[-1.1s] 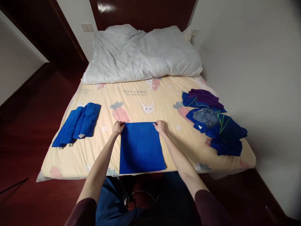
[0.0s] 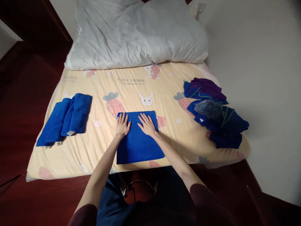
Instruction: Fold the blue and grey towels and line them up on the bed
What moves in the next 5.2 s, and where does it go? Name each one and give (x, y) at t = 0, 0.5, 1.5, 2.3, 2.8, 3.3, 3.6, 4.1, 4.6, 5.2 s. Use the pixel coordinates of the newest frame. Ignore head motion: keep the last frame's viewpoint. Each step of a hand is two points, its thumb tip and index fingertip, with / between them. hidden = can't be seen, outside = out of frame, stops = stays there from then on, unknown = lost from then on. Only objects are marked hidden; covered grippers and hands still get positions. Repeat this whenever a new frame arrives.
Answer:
plain blue towel: (139, 138) (138, 136) (138, 142) (139, 143) (139, 144) (139, 150) (139, 150) (139, 148) stops
left hand: (131, 122)/(129, 114) (133, 138)/(131, 128) (115, 167)/(114, 160) (116, 165)/(116, 162) (116, 167)/(117, 164) (118, 174)/(118, 171) (115, 176)/(121, 168) (115, 172)/(122, 165) (115, 171)/(118, 164) (116, 164)/(117, 161)
right hand: (140, 122)/(140, 114) (144, 135)/(145, 125) (164, 158)/(165, 154) (164, 156)/(162, 155) (165, 161)/(163, 159) (166, 170)/(163, 164) (162, 171)/(156, 164) (164, 167)/(156, 160) (164, 164)/(160, 159) (162, 156)/(161, 154)

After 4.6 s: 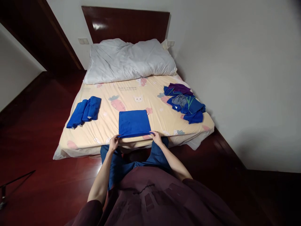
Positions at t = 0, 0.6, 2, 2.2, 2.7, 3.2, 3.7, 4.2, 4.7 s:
right hand: (151, 134)/(149, 132) (150, 130)/(150, 130) (149, 127)/(150, 129) (150, 129)/(149, 128) (148, 134)/(145, 129) (150, 131)/(145, 129) (153, 138)/(148, 134) (154, 136)/(150, 133) (152, 132)/(152, 134)

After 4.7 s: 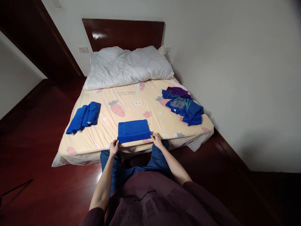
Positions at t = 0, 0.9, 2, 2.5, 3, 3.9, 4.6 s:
left hand: (119, 140)/(119, 141) (119, 140)/(117, 140) (120, 142)/(124, 135) (119, 149)/(124, 141) (119, 143)/(120, 140) (119, 141)/(119, 143) (119, 139)/(119, 141)
right hand: (151, 135)/(152, 138) (151, 134)/(152, 137) (151, 137)/(146, 132) (152, 142)/(147, 137) (152, 137)/(150, 136) (151, 135)/(151, 136) unknown

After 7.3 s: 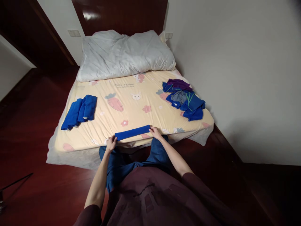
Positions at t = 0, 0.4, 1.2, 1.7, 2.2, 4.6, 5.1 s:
plain blue towel: (133, 132) (133, 131) (133, 131) (131, 131) (135, 133) (81, 120) (82, 120)
left hand: (116, 137)/(116, 136) (116, 136)/(115, 135) (131, 137)/(130, 129) (124, 142)/(120, 134) (125, 136)/(124, 141) (75, 119)/(66, 117) (76, 120)/(69, 118)
right hand: (149, 129)/(149, 129) (149, 128)/(148, 129) (134, 134)/(132, 127) (143, 130)/(140, 126) (145, 132)/(141, 127) unknown

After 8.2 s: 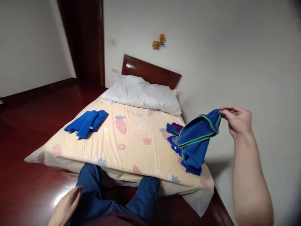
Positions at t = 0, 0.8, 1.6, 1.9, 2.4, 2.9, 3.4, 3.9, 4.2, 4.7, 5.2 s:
blue towel with green trim: (198, 137) (106, 193) (122, 168) (119, 153) (115, 163) (132, 169) (143, 176) (165, 185) (169, 177) (165, 166) (142, 167)
left hand: (86, 183)/(89, 184) (128, 167)/(132, 161) (84, 199)/(92, 192) (50, 187)/(50, 183) (83, 194)/(89, 187) (131, 167)/(131, 175) (125, 167)/(129, 165) (136, 176)/(140, 172) (133, 174)/(137, 171) (135, 176)/(137, 171) (141, 167)/(145, 166)
right hand: (218, 110)/(222, 109) (139, 154)/(141, 159) (162, 123)/(169, 122) (161, 124)/(165, 121) (149, 129)/(158, 129) (170, 142)/(180, 141) (184, 187)/(187, 190) (203, 211)/(204, 213) (202, 193)/(205, 199) (182, 163)/(191, 175) (158, 168)/(161, 166)

